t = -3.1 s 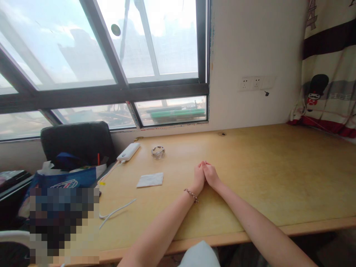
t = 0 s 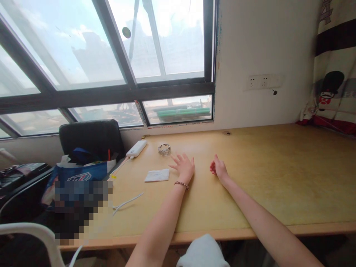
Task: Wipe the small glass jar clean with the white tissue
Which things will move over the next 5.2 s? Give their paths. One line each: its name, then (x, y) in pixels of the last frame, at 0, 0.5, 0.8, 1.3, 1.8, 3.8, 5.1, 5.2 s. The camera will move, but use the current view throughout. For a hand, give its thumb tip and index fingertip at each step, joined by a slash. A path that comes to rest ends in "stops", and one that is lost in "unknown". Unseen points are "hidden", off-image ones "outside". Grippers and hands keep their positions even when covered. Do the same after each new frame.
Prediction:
small glass jar: (164, 149) (164, 149) (164, 149) (164, 149) (164, 149) (164, 150) (213, 155) (212, 156)
white tissue: (157, 175) (187, 159) (216, 158) (213, 157) (210, 164) (209, 161) (212, 152) (212, 152)
left hand: (192, 159)/(184, 154) (201, 160)/(199, 154) (213, 172)/(214, 168) (212, 169)/(212, 171) (207, 159)/(208, 163) (174, 154)/(174, 152) (213, 166)/(210, 159) (211, 164)/(206, 156)
right hand: (215, 155)/(211, 167) (214, 156)/(211, 166) (221, 156)/(219, 159) (215, 161)/(214, 162) (210, 160)/(208, 161) (214, 159)/(214, 162) (216, 154)/(214, 153) (216, 154)/(214, 153)

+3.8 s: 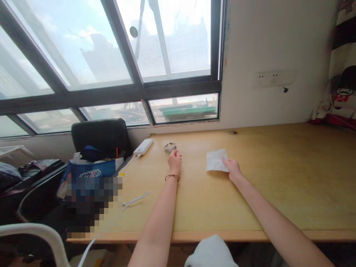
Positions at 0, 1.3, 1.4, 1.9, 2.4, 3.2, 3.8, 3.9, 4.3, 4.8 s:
small glass jar: (170, 148) (221, 154) (220, 155) (218, 158) (212, 155) (210, 155) (217, 159) (217, 159) (215, 160) (218, 157)
white tissue: (217, 160) (220, 151) (220, 152) (219, 156) (218, 161) (217, 159) (220, 161) (221, 161) (218, 167) (220, 167)
left hand: (180, 152)/(180, 151) (221, 166)/(217, 158) (219, 163)/(213, 156) (216, 162)/(215, 163) (215, 160)/(211, 160) (214, 159)/(209, 160) (221, 167)/(216, 163) (220, 166)/(216, 163) (218, 164)/(214, 162) (218, 162)/(221, 160)
right hand: (221, 159)/(221, 161) (224, 153)/(222, 152) (224, 153)/(221, 152) (223, 153)/(219, 155) (221, 156)/(220, 160) (218, 158)/(218, 164) (221, 158)/(222, 163) (221, 157)/(222, 161) (217, 163)/(217, 167) (218, 159)/(219, 166)

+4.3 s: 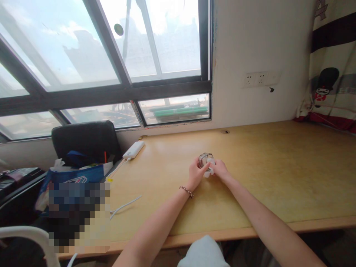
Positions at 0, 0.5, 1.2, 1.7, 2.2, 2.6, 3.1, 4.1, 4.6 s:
left hand: (209, 164)/(206, 162) (208, 162)/(212, 160) (209, 162)/(212, 162) (203, 158)/(209, 161) (211, 164)/(211, 157) (200, 156)/(207, 158) (210, 164)/(211, 160) (198, 156)/(207, 162) (202, 157)/(209, 163)
right hand: (208, 163)/(209, 168) (210, 159)/(211, 166) (213, 158)/(211, 164) (214, 155)/(213, 162) (210, 162)/(212, 166) (213, 155)/(214, 162) (211, 158)/(212, 165) (209, 160)/(210, 167) (211, 159)/(213, 165)

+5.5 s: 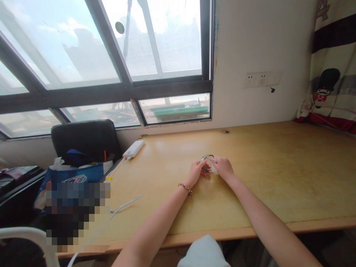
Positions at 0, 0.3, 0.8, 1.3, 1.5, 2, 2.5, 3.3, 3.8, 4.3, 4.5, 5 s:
white tissue: (212, 165) (214, 166) (218, 161) (215, 164) (214, 160) (210, 155) (213, 158) (211, 158) (215, 158) stops
left hand: (206, 160)/(210, 167) (205, 160)/(209, 172) (214, 168)/(214, 163) (215, 169)/(213, 157) (219, 175)/(211, 156) (213, 166)/(203, 154) (214, 169)/(208, 153) (212, 169)/(207, 153) (212, 169)/(205, 152) (214, 169)/(206, 153) (214, 169)/(205, 152) (211, 168)/(203, 151)
right hand: (211, 159)/(214, 162) (210, 159)/(210, 162) (219, 151)/(214, 160) (215, 151)/(212, 158) (215, 152)/(211, 156) (207, 158)/(209, 150) (212, 154)/(208, 157) (209, 158)/(207, 157) (215, 152)/(212, 155) (211, 156)/(208, 157) (209, 157)/(207, 157) (212, 154)/(210, 156)

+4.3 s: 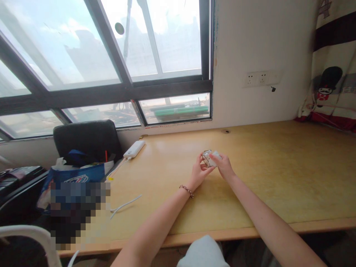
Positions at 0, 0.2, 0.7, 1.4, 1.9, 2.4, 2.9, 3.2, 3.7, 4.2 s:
left hand: (214, 168)/(206, 153) (214, 169)/(205, 152) (211, 168)/(203, 151) (215, 170)/(204, 153) (209, 169)/(207, 152) (216, 171)/(207, 154) (205, 168)/(209, 153) (210, 167)/(207, 154) (212, 170)/(207, 153) (206, 167)/(203, 152)

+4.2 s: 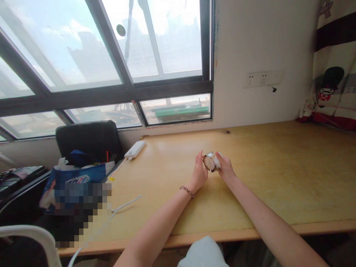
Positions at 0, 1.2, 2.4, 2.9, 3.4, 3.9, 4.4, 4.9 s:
small glass jar: (211, 162) (217, 165) (205, 168) (203, 167) (203, 167) (213, 167) (217, 165) (218, 165)
white tissue: (216, 160) hidden (205, 166) (202, 166) (202, 165) (208, 160) stops
left hand: (206, 168)/(204, 152) (214, 171)/(209, 155) (198, 160)/(203, 160) (196, 161)/(200, 159) (197, 160)/(201, 159) (205, 160)/(208, 159) (208, 162)/(210, 161) (210, 162)/(214, 164)

